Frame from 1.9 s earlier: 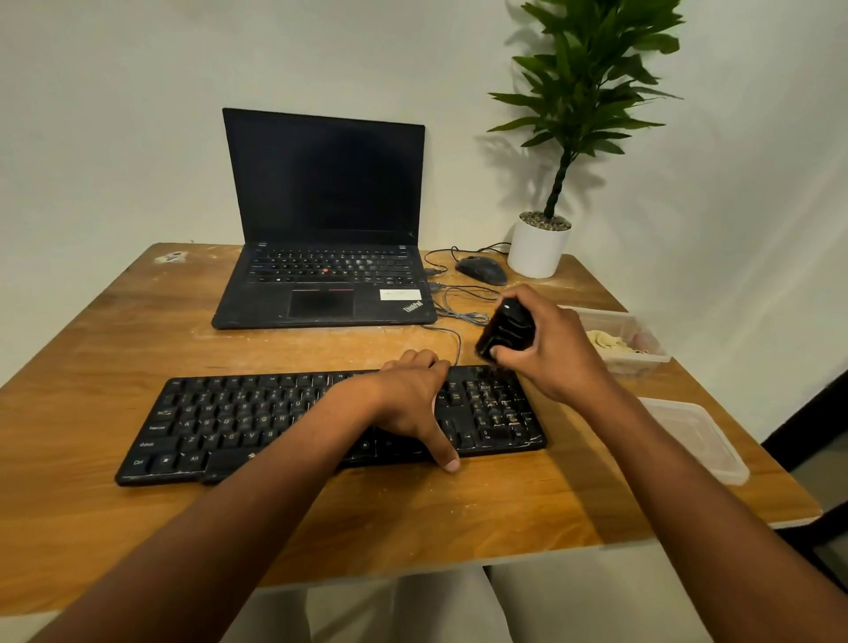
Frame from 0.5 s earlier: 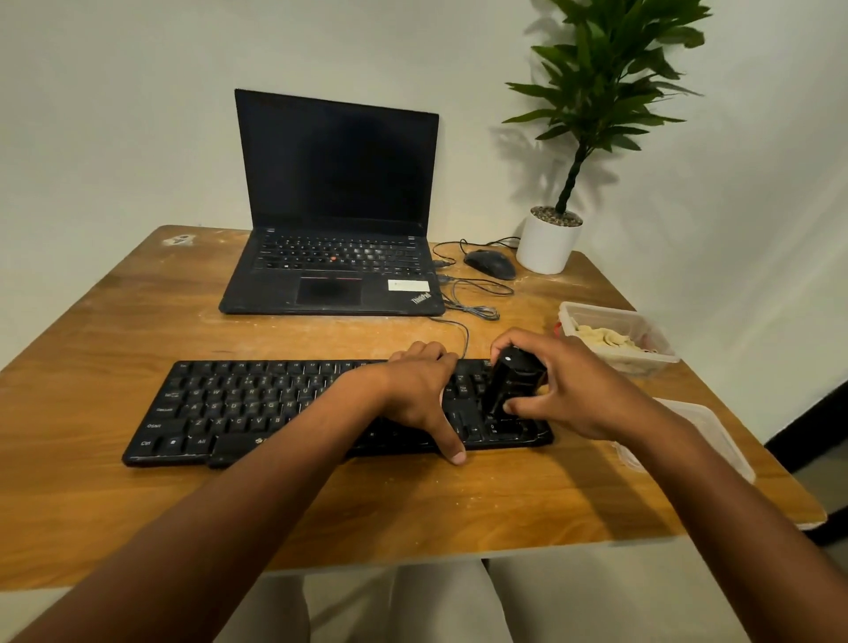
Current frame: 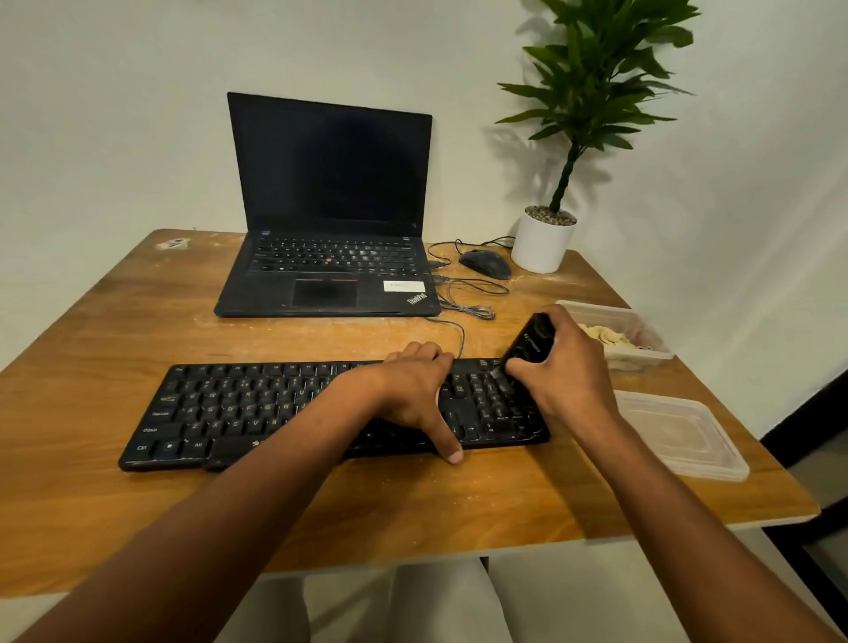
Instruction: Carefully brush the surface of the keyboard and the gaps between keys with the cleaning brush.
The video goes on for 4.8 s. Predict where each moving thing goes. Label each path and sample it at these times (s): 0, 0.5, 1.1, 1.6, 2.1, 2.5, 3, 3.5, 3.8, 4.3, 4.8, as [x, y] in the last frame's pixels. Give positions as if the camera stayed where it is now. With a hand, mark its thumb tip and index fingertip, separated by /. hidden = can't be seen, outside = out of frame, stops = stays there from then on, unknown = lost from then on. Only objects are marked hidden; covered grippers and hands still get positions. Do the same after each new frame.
black cleaning brush: [529, 345] [522, 346] [537, 343] [535, 342] [536, 356] [516, 365] [524, 370] [521, 364] [531, 358] [521, 366] [531, 378]
right hand: [506, 359]/[528, 317] [502, 358]/[524, 317] [516, 356]/[540, 312] [515, 355]/[538, 311] [513, 371]/[539, 321] [496, 381]/[516, 335] [500, 387]/[522, 341] [498, 382]/[518, 335] [508, 375]/[527, 329] [498, 382]/[520, 335] [508, 396]/[529, 348]

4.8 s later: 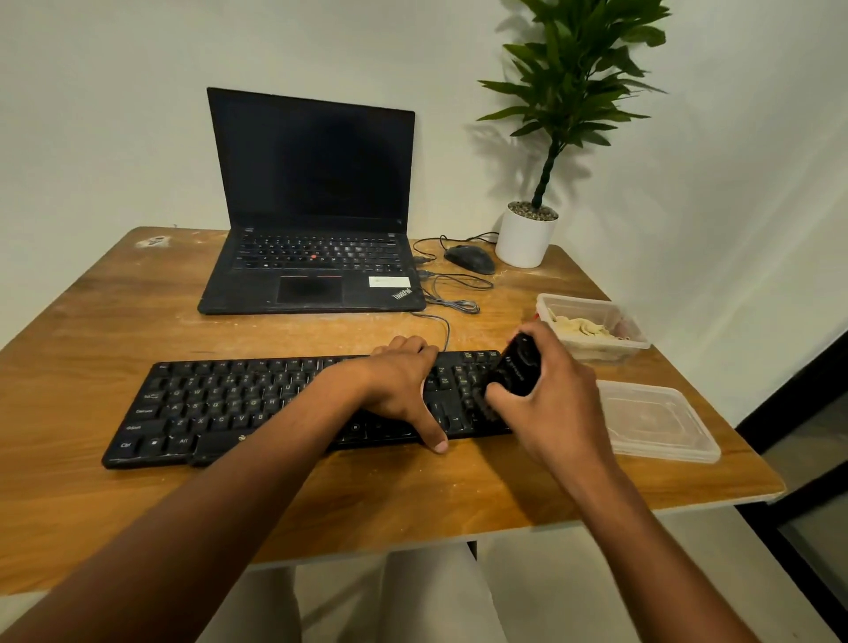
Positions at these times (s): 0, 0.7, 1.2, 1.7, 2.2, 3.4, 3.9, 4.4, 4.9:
black cleaning brush: [513, 369] [535, 376] [525, 359] [484, 380] [488, 372] [529, 374] [532, 386] [491, 376] [474, 355]
right hand: [490, 386]/[510, 339] [513, 392]/[534, 344] [504, 377]/[519, 322] [478, 405]/[463, 362] [481, 396]/[470, 353] [523, 399]/[511, 355] [522, 415]/[510, 367] [482, 399]/[472, 357] [467, 380]/[459, 338]

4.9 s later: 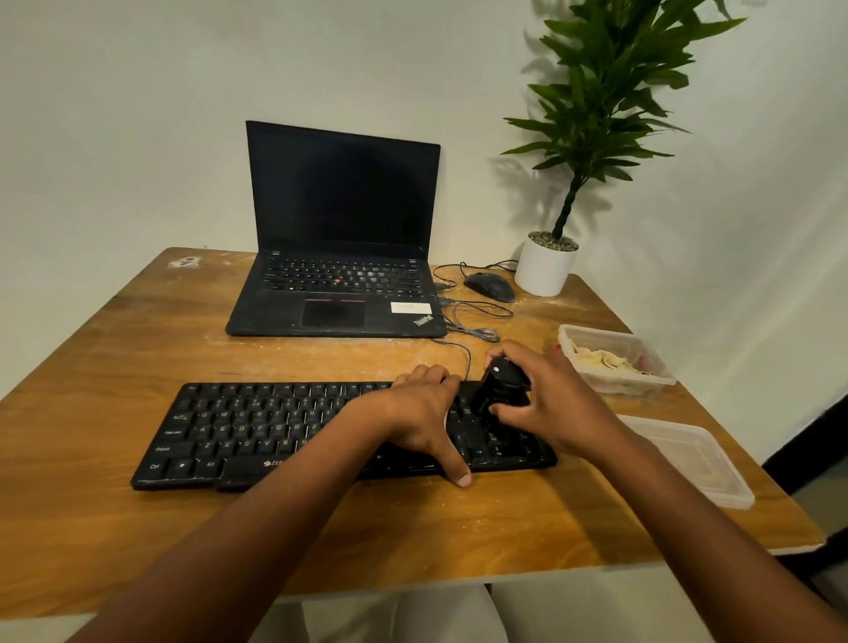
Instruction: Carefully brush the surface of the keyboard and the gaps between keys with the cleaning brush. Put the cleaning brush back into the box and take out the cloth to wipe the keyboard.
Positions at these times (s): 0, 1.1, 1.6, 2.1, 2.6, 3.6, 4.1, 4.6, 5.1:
black cleaning brush: [500, 387] [537, 394] [522, 374] [516, 365] [583, 385] [634, 416] [732, 441] [725, 451] [719, 457]
right hand: [492, 412]/[485, 370] [514, 415]/[529, 370] [497, 390]/[522, 348] [496, 380]/[520, 337] [552, 385]/[595, 338] [616, 397]/[629, 370] [708, 421]/[722, 405] [699, 433]/[711, 421] [703, 436]/[718, 457]

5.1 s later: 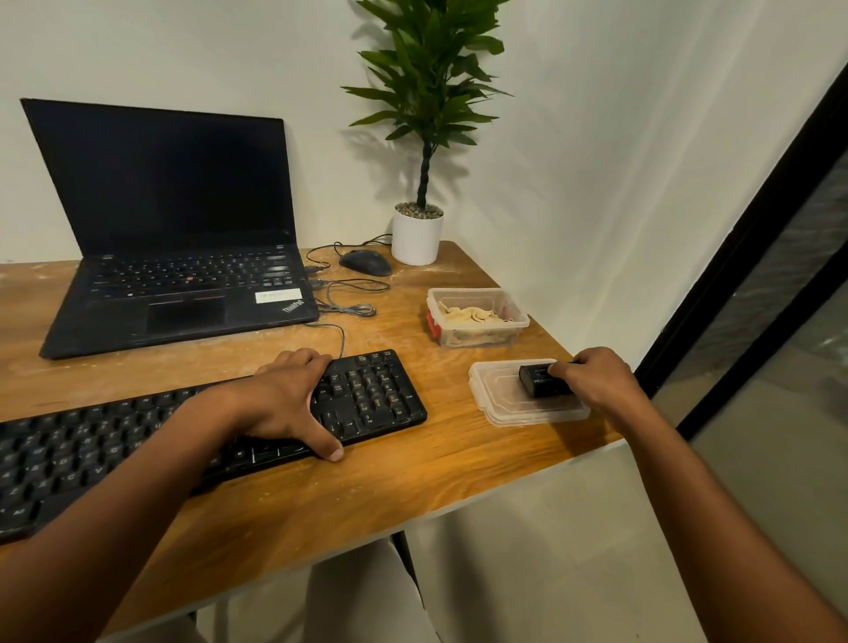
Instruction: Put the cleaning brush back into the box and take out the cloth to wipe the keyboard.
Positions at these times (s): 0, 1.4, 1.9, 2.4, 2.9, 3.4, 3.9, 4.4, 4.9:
black cleaning brush: [549, 379] [523, 377] [523, 377] [523, 377] [523, 377] [523, 377] [523, 377] hidden hidden
beige cloth: [469, 318] hidden [446, 314] [444, 314] [438, 280] [337, 281] [180, 380] [124, 392] [59, 351]
left hand: [342, 456]/[332, 350] [344, 456]/[337, 348] [344, 456]/[335, 347] [344, 456]/[334, 347] [344, 455]/[333, 345] [266, 283]/[257, 267] [149, 338]/[143, 341] [29, 392]/[37, 372] outside
right hand: [551, 365]/[564, 381] [439, 320]/[456, 299] [447, 314]/[464, 308] [440, 316]/[458, 301] [452, 267]/[451, 270] [366, 229]/[342, 232] [216, 326]/[201, 339] [145, 369]/[142, 364] [82, 327]/[48, 344]

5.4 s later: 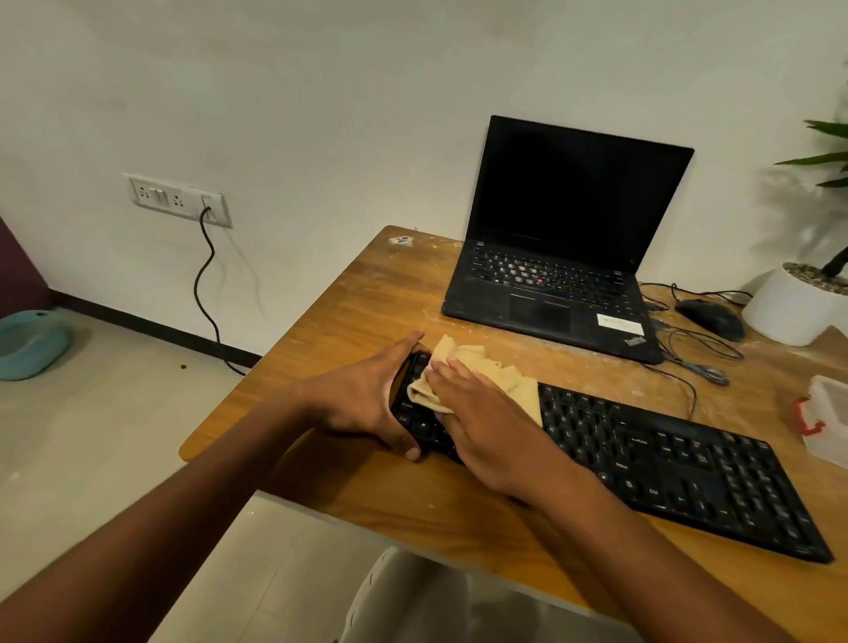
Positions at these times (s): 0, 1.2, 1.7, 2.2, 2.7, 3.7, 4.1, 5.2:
beige cloth: [477, 378] [498, 383] [483, 382] [476, 386] [449, 377] [469, 370] [480, 372] [493, 384]
right hand: [439, 403]/[428, 357] [487, 407]/[486, 356] [483, 402]/[486, 353] [485, 414]/[461, 366] [436, 408]/[411, 369] [486, 352]/[451, 340] [469, 406]/[444, 368] [495, 407]/[455, 367]

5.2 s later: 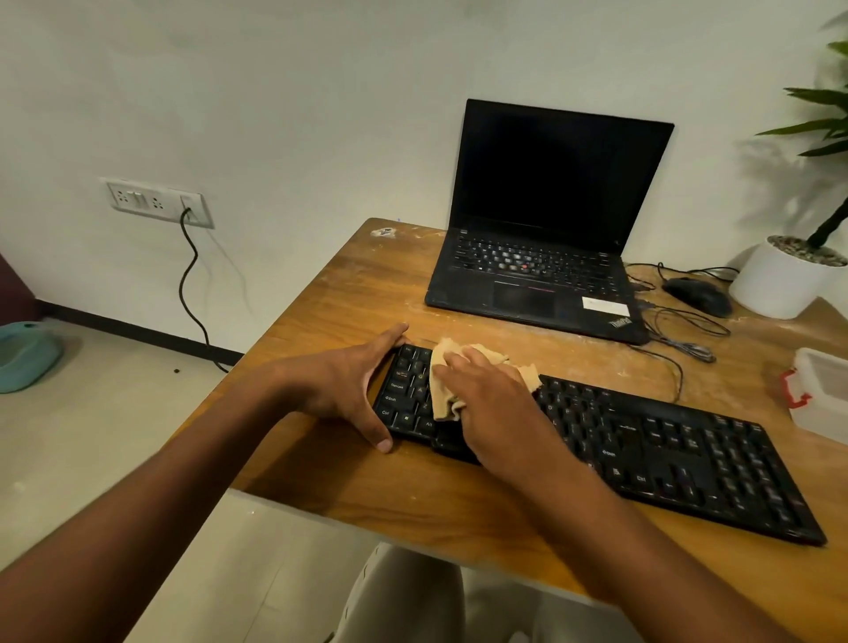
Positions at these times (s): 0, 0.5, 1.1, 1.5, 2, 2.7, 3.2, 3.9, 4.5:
beige cloth: [474, 373] [504, 395] [479, 407] [530, 445] [530, 375] [614, 363] [540, 408] [547, 394] [545, 375]
left hand: [386, 448]/[409, 321] [384, 448]/[407, 321] [386, 448]/[409, 321] [386, 448]/[409, 321] [454, 449]/[472, 342] [448, 454]/[467, 341] [444, 456]/[468, 343] stops
right hand: [476, 395]/[436, 357] [516, 369]/[483, 347] [454, 446]/[422, 400] [541, 422]/[510, 395] [496, 386]/[486, 347] [646, 313]/[622, 301] [506, 446]/[496, 383] [532, 425]/[534, 364] [548, 401]/[540, 349]

